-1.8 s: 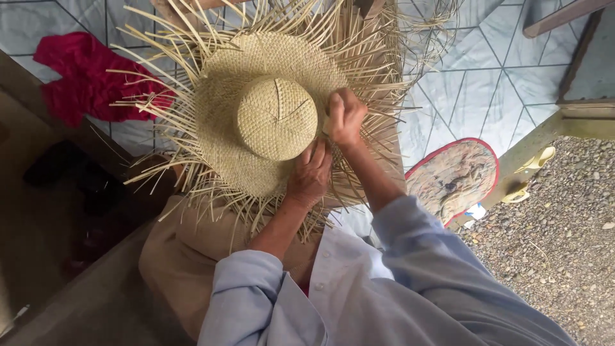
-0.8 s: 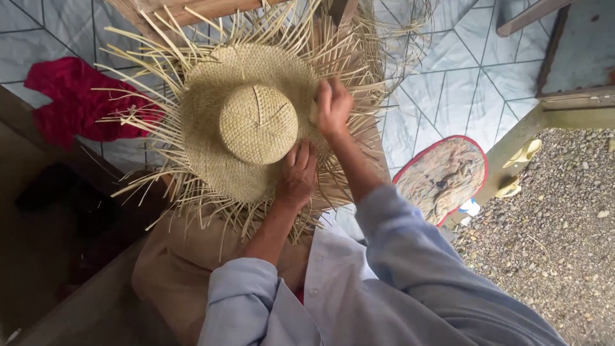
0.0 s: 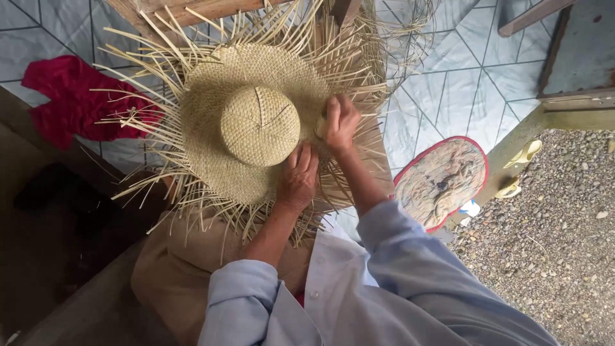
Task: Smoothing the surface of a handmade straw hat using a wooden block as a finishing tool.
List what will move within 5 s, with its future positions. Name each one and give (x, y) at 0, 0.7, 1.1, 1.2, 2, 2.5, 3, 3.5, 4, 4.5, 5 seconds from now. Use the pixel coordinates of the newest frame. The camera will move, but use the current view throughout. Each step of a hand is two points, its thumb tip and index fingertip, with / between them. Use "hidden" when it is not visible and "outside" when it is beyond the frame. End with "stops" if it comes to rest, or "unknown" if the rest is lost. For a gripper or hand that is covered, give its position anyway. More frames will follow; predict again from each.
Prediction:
woven straw hat: (257, 123) (258, 118) (261, 123) (261, 123) (262, 143) (252, 130) (252, 124) stops
small wooden block: (322, 126) (313, 82) (341, 94) (343, 103) (380, 201) (328, 142) (303, 86) (304, 123) (307, 145) (304, 131) (289, 93)
left hand: (315, 163)/(315, 146) (313, 161)/(314, 144) (289, 156)/(263, 136) (295, 152)/(236, 120) (261, 176)/(255, 104) (309, 163)/(311, 153) (308, 167)/(310, 158) (304, 165)/(306, 164) (305, 162)/(303, 164) (304, 163)/(304, 161) (300, 166)/(303, 159)
right hand: (335, 91)/(325, 101) (321, 48)/(312, 62) (344, 50)/(342, 69) (345, 63)/(342, 80) (389, 159)/(378, 171) (343, 104)/(331, 112) (306, 54)/(302, 68) (310, 86)/(302, 97) (307, 108)/(304, 117) (314, 95)/(306, 106) (296, 62)/(287, 70)

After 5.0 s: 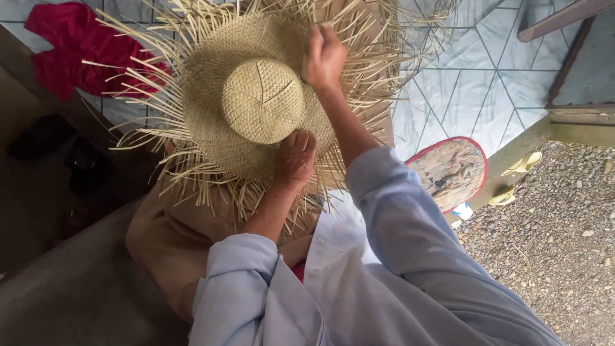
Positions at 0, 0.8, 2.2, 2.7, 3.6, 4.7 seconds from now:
small wooden block: (307, 68) (322, 120) (327, 64) (335, 96) (336, 116) (329, 107)
left hand: (307, 146)/(312, 138) (311, 139)/(312, 140) (311, 137)/(313, 132) (312, 139)/(314, 128) (312, 141)/(315, 127) (315, 135)/(316, 125)
right hand: (318, 36)/(307, 44) (333, 85)/(324, 92) (343, 32)/(330, 41) (348, 64)/(341, 76) (351, 86)/(345, 98) (344, 70)/(334, 80)

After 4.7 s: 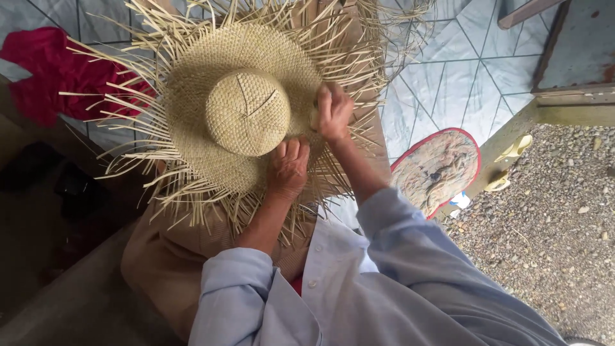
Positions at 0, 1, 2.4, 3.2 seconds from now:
small wooden block: (315, 118) (300, 100) (309, 126) (298, 68)
right hand: (327, 80)/(318, 91) (308, 65)/(298, 74) (312, 90)/(307, 94) (306, 35)/(299, 51)

